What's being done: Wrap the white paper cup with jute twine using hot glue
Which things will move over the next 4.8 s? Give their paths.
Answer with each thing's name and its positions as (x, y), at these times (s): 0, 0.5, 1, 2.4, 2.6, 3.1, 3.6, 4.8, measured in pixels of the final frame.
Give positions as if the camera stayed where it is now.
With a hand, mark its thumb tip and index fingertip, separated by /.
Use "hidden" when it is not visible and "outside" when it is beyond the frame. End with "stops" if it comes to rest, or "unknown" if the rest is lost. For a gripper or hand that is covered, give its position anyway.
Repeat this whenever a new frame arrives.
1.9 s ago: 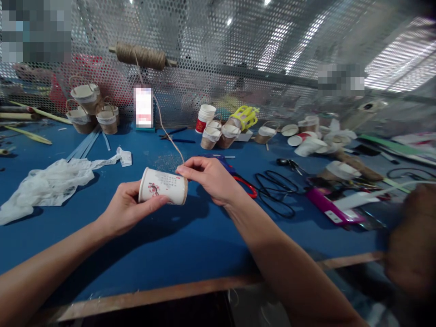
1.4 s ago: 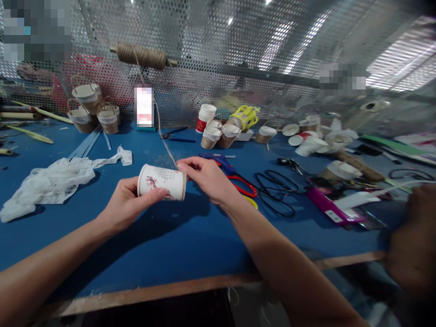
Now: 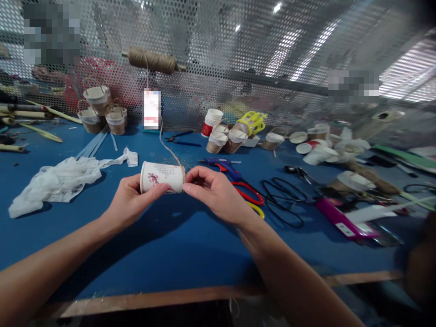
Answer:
white printed paper cup: (163, 178) (162, 178) (163, 178) (165, 186) stops
jute twine strand: (170, 152) (170, 151) (171, 152) (178, 149) (178, 150) (179, 153) stops
left hand: (168, 187)/(168, 183) (167, 186)/(169, 180) (168, 187)/(169, 183) (170, 191)/(171, 184) (171, 192)/(172, 187) (171, 194)/(172, 190) stops
right hand: (183, 186)/(186, 187) (183, 187)/(185, 186) (183, 188)/(186, 188) (181, 175)/(184, 176) (181, 175)/(185, 177) (179, 179)/(183, 178) (179, 176)/(184, 178) (180, 178)/(187, 176)

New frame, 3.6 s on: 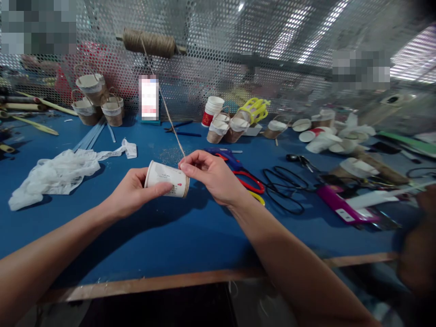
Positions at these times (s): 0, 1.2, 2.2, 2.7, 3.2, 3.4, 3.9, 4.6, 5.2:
white printed paper cup: (168, 179) (167, 176) (155, 178) (160, 184) (165, 199) (161, 195) (156, 177) stops
jute twine strand: (178, 143) (176, 144) (161, 148) (162, 128) (153, 141) (134, 143) (144, 147) stops
left hand: (173, 185)/(174, 181) (172, 186)/(174, 180) (170, 177)/(161, 177) (175, 182)/(167, 181) (178, 195)/(175, 188) (175, 189)/(171, 185) (169, 169)/(167, 171) (168, 169)/(167, 173) (171, 171)/(170, 172)
right hand: (179, 166)/(184, 167) (180, 168)/(188, 166) (164, 185)/(166, 168) (150, 82)/(149, 93) (165, 181)/(162, 185) (169, 179)/(164, 178) (173, 171)/(179, 174) (179, 167)/(178, 166) (173, 177)/(178, 178)

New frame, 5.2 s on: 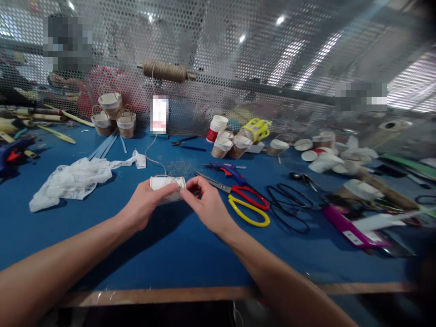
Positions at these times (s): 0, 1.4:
blue hot glue gun: (228, 171) (236, 158)
right hand: (181, 189)/(186, 190) (225, 171)/(229, 175)

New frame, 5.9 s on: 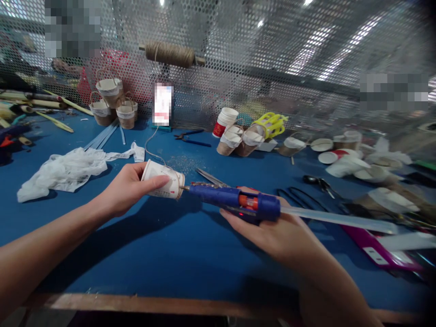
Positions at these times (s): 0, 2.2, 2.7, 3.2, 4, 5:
white printed paper cup: (163, 180) (162, 179) (162, 179) (164, 179) (166, 179) (173, 205)
blue hot glue gun: (238, 202) (238, 203) (242, 201) (239, 177) (238, 157) (222, 166)
jute twine strand: (150, 151) (150, 152) (150, 152) (150, 151) (147, 147) (167, 169)
left hand: (170, 178)/(169, 176) (169, 175)/(169, 173) (169, 175)/(170, 172) (170, 179)/(171, 175) (172, 181)/(173, 176) (176, 215)/(177, 212)

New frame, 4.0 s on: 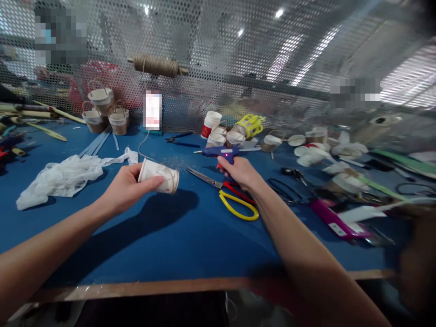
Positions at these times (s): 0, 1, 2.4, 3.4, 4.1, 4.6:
white printed paper cup: (159, 177) (167, 199) (166, 202) (166, 198) (162, 195) (152, 184)
blue hot glue gun: (222, 155) (208, 167) stops
jute twine strand: (141, 150) (160, 168) (171, 167) (172, 162) (163, 170) (144, 160)
left hand: (165, 179)/(165, 174) (170, 207)/(171, 205) (173, 199)/(172, 197) (173, 200)/(174, 195) (169, 191)/(168, 188) (157, 173)/(159, 175)
right hand: (217, 158)/(221, 169) (172, 181)/(173, 180) (179, 172)/(181, 179) (183, 169)/(183, 176) (175, 172)/(175, 181) (171, 187)/(171, 187)

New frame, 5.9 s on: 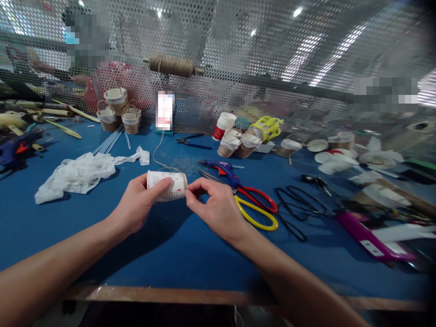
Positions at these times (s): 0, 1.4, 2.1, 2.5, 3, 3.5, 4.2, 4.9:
white printed paper cup: (167, 186) (164, 184) (175, 196) (170, 198) (170, 205) (171, 204) (166, 194) (168, 182)
blue hot glue gun: (224, 171) (224, 171) (224, 171) (224, 171) (224, 171) (224, 171) (223, 172) (243, 164)
left hand: (174, 178)/(172, 177) (167, 169)/(170, 179) (180, 199)/(181, 205) (178, 188)/(176, 201) (179, 190)/(172, 205) (180, 187)/(177, 201) (171, 181)/(172, 192) (175, 182)/(176, 177)
right hand: (189, 193)/(186, 195) (186, 197)/(183, 200) (196, 176)/(178, 184) (185, 192)/(172, 185) (192, 189)/(172, 193) (191, 190)/(174, 195) (227, 163)/(229, 166) (226, 179)/(226, 180)

